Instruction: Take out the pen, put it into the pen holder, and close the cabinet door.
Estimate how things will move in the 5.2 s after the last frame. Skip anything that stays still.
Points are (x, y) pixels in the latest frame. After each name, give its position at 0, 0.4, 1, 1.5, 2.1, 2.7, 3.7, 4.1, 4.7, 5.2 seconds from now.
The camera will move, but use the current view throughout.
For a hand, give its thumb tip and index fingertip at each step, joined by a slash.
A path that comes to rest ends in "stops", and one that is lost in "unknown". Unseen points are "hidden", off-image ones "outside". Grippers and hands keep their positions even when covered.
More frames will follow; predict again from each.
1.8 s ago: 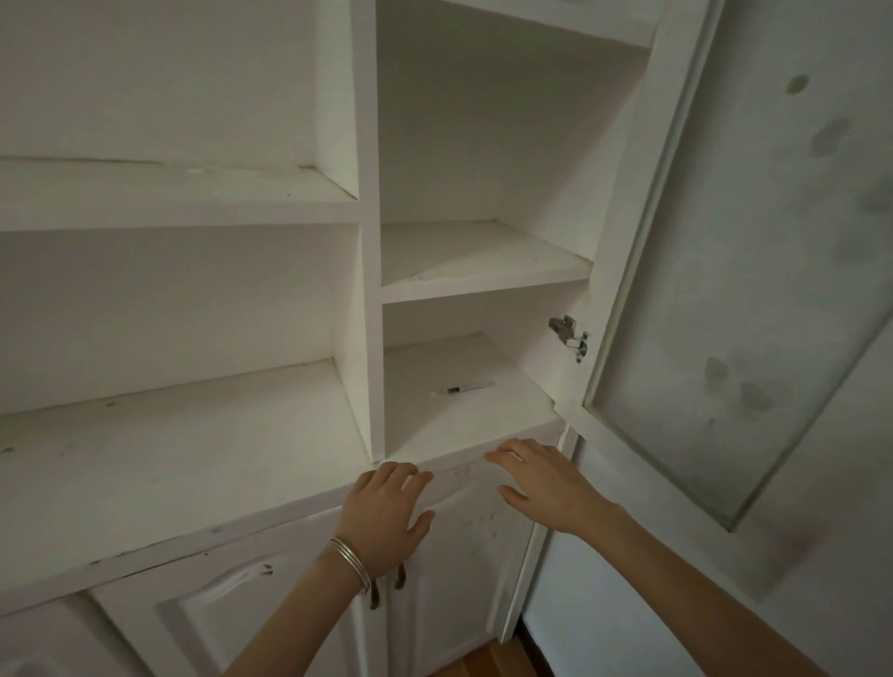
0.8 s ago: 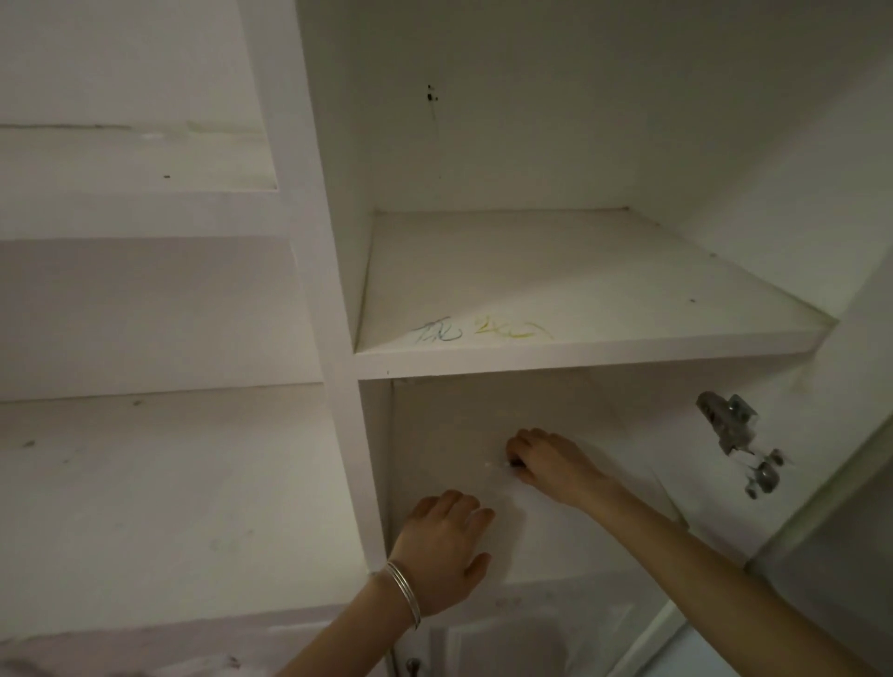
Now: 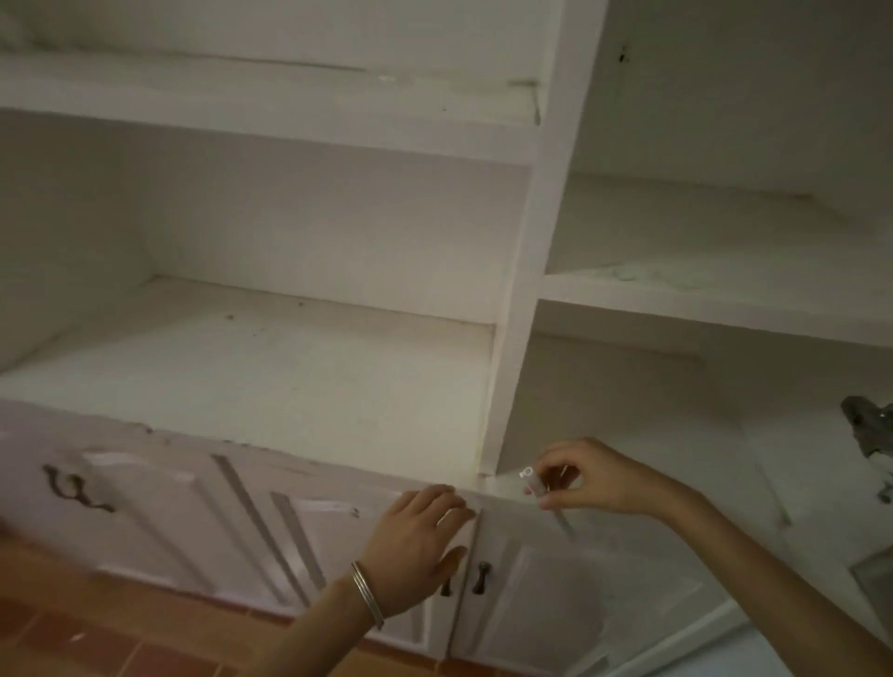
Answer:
white pen with black band: (539, 482) outside outside hidden hidden hidden hidden hidden hidden hidden
left hand: (466, 555)/(474, 521) outside unknown
right hand: (536, 504)/(529, 492) outside outside unknown

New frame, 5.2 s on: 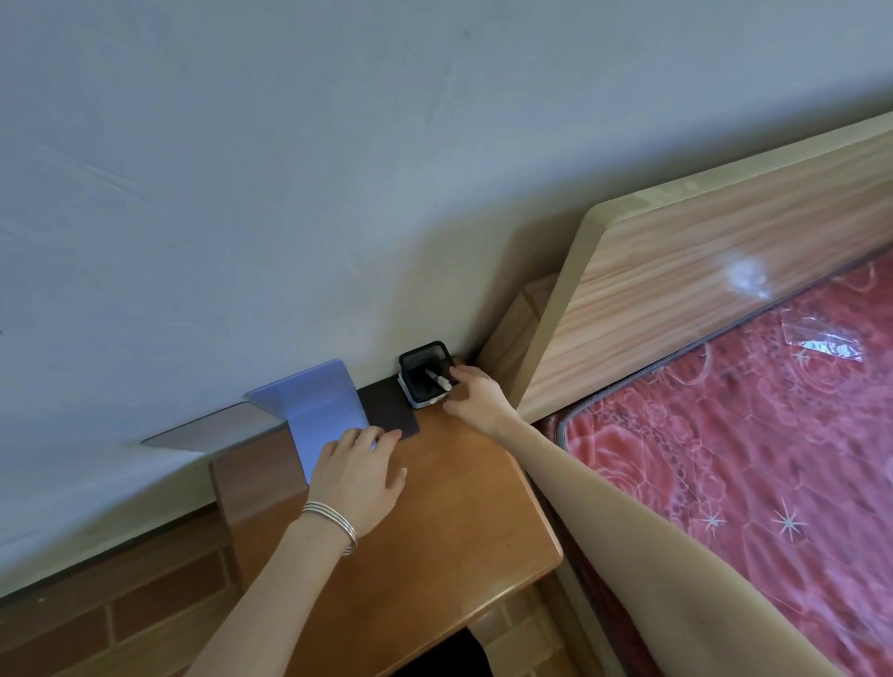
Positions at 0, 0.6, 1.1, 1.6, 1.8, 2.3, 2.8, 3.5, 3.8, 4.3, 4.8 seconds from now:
left hand: (405, 453)/(402, 413) (388, 481)/(396, 430) outside unknown
right hand: (446, 403)/(453, 369) (515, 481)/(523, 405) outside unknown

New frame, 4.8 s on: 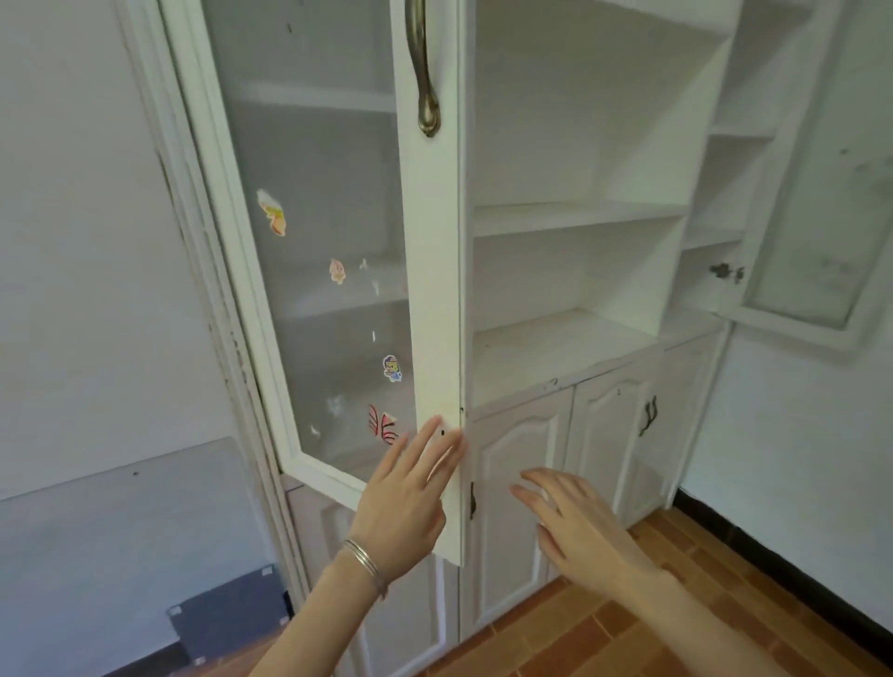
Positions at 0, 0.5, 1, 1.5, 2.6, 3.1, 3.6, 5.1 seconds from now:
white-framed glass cabinet door with butterfly sticker: (335, 244) (382, 219) (361, 218) (364, 226) hidden hidden hidden hidden
white-framed glass cabinet door with cluster of cartoon stickers: (826, 174) (826, 174) (826, 174) (826, 174) (826, 174) (826, 174) (826, 174) (860, 207)
left hand: (426, 514)/(454, 444) (459, 402)/(469, 349) (440, 369)/(448, 329) (440, 361)/(450, 333) (747, 421)/(746, 422) (789, 401)/(792, 381) (808, 332)/(809, 316) (827, 318)/(826, 302)
right hand: (540, 528)/(513, 488) (570, 430)/(551, 398) (520, 374)/(505, 350) (509, 354)/(497, 331) (808, 458)/(800, 432) (859, 412)/(850, 381) (857, 342)/(853, 319) outside/(888, 277)

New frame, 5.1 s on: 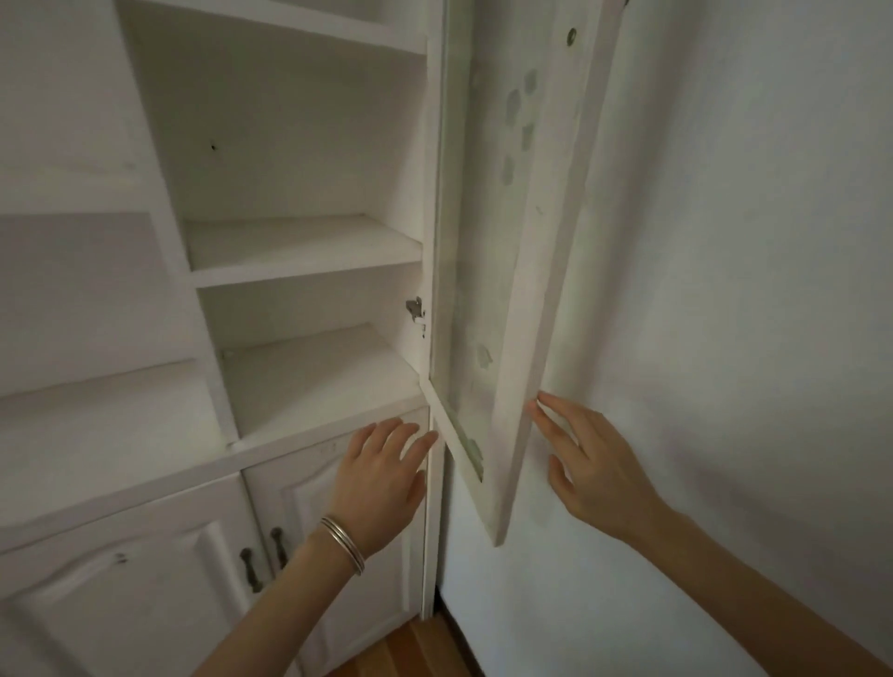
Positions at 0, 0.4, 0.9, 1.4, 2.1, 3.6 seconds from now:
white-framed glass cabinet door with cluster of cartoon stickers: (500, 223) (378, 223) (307, 171) (312, 174) (309, 182) (272, 168)
left hand: (416, 483)/(427, 442) (266, 482)/(279, 443) (117, 472)/(116, 419) (157, 432)/(153, 387) (161, 399)/(160, 358) (47, 419)/(34, 368)
right hand: (554, 443)/(537, 401) (384, 440)/(366, 387) (239, 412)/(217, 333) (246, 378)/(216, 309) (219, 341)/(210, 304) (160, 350)/(149, 289)

